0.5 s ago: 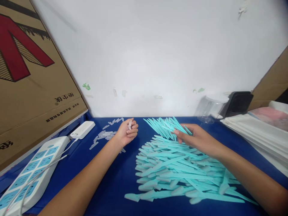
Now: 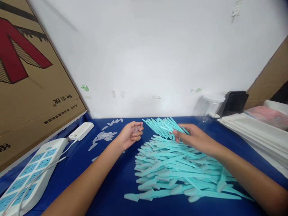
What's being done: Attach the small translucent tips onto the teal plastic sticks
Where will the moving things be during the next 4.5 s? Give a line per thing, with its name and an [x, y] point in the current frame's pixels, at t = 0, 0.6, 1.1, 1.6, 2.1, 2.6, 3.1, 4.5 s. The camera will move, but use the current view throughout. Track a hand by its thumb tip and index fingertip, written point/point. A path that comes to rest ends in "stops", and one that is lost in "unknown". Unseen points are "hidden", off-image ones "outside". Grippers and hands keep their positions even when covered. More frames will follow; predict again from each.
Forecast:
small bunch of teal plastic sticks: [178, 129] [177, 130] [178, 132] [178, 133] [178, 134] [176, 136] [176, 135] [178, 134]
handful of translucent tips: [136, 129] [147, 130] [153, 134] [153, 135] [152, 135] [155, 138] [158, 138] [150, 128]
left hand: [141, 124]/[141, 124] [153, 128]/[152, 135] [156, 133]/[152, 143] [157, 134]/[144, 140] [156, 134]/[143, 140] [161, 138]/[147, 145] [163, 136]/[155, 146] [153, 126]/[153, 130]
right hand: [173, 132]/[178, 141] [171, 133]/[173, 135] [173, 137]/[174, 135] [173, 138]/[174, 139] [174, 138]/[177, 140] [172, 141]/[177, 142] [170, 143]/[170, 143] [171, 141]/[174, 144]

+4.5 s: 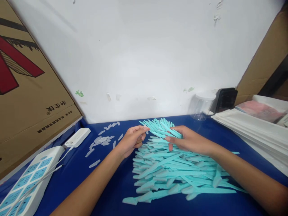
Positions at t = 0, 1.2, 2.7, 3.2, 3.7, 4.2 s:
handful of translucent tips: [145, 130] [146, 131] [149, 138] [139, 137] [142, 131] [144, 134]
left hand: [148, 128]/[149, 132] [148, 127]/[146, 132] [159, 138]/[156, 140] [145, 130]/[150, 132] [148, 130]/[149, 126] [148, 131]/[151, 130]
right hand: [166, 141]/[169, 144] [166, 141]/[171, 146] [164, 142]/[167, 145] [166, 135]/[177, 142] [166, 140]/[177, 146] [166, 140]/[176, 144]

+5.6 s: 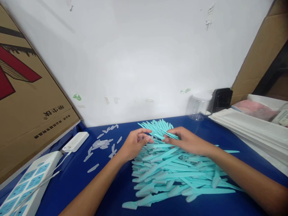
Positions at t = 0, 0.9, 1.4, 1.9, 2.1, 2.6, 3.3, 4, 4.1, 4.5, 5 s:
small bunch of teal plastic sticks: [170, 136] [167, 140] [167, 141] [170, 129] [171, 130] [167, 128] [168, 134] [167, 137] [167, 138] [165, 136] [168, 133]
handful of translucent tips: [149, 139] [154, 144] [154, 144] hidden hidden hidden [150, 139] [150, 139] [152, 140] hidden hidden
left hand: [152, 137]/[152, 134] [159, 143]/[157, 145] [158, 143]/[155, 143] [146, 134]/[148, 129] [147, 131]/[149, 130] [149, 134]/[152, 134] [153, 137]/[152, 145] [154, 137]/[152, 144] [155, 138]/[153, 146] [149, 138]/[153, 131] [137, 137]/[143, 129]
right hand: [164, 141]/[173, 146] [164, 148]/[172, 152] [164, 148]/[173, 154] [166, 132]/[165, 142] [167, 130]/[166, 137] [167, 130]/[171, 140] [165, 137]/[170, 141] [164, 140]/[170, 144] [164, 141]/[169, 145] [163, 138]/[166, 144] [165, 134]/[168, 141]

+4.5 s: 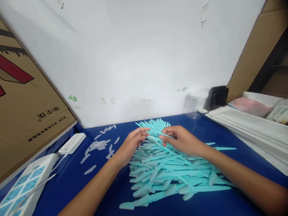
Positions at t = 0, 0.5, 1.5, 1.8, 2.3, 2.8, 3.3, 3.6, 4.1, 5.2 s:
teal plastic stick: hidden hidden hidden hidden hidden hidden hidden hidden [159, 133] [151, 126]
small translucent tip: hidden [133, 145] [137, 132] [142, 130] [149, 138] [149, 135] hidden hidden hidden hidden
left hand: [146, 138]/[150, 131] [135, 137]/[140, 129] [140, 130]/[142, 131] [143, 130]/[142, 129] [151, 138]/[148, 137] [151, 135]/[151, 135] [155, 141]/[155, 142] [157, 143]/[157, 144] [145, 132]/[144, 134] [136, 125]/[135, 128]
right hand: [160, 137]/[163, 143] [162, 133]/[165, 140] [161, 136]/[166, 142] [160, 137]/[167, 148] [160, 145]/[167, 155] [160, 142]/[165, 151] [160, 141]/[154, 136] [159, 143]/[153, 133] [161, 137]/[163, 146] [161, 137]/[161, 137]

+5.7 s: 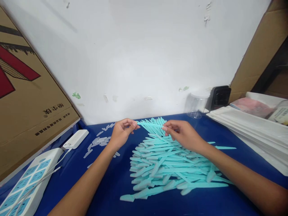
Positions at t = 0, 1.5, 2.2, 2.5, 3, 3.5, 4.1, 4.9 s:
teal plastic stick: [151, 125] [150, 128] [150, 126] [150, 128] [154, 132] [159, 141] hidden hidden
left hand: [138, 123]/[137, 125] [135, 123]/[135, 124] [134, 122]/[134, 125] [138, 125]/[137, 129] [142, 130]/[140, 135] [148, 141]/[146, 145] [151, 144]/[154, 134] [160, 155]/[163, 141]
right hand: [164, 127]/[164, 131] [163, 129]/[165, 134] [164, 128]/[165, 133] [163, 129]/[164, 134] [162, 135]/[165, 139] [163, 138]/[168, 142] [164, 142]/[163, 145] [161, 138]/[171, 147]

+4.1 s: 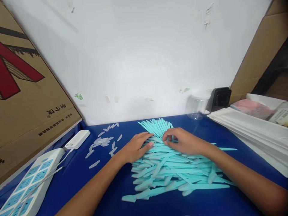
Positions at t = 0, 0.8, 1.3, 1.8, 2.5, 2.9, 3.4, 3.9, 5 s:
large bundle of teal plastic sticks: [159, 127] [159, 127] [159, 127] [156, 128] [156, 122] [160, 118] [178, 113] [175, 113] [174, 115]
left hand: [153, 144]/[156, 135] [161, 155]/[164, 141] [162, 158]/[166, 144] [162, 158]/[164, 145] [161, 158]/[163, 145] [162, 159]/[163, 145] stops
right hand: [165, 143]/[165, 145] [163, 139]/[172, 147] [159, 128]/[173, 134] [152, 132]/[164, 127] [161, 129]/[163, 125] [169, 124]/[167, 122] [170, 115]/[172, 116] [172, 111]/[173, 119] [168, 118]/[174, 123]

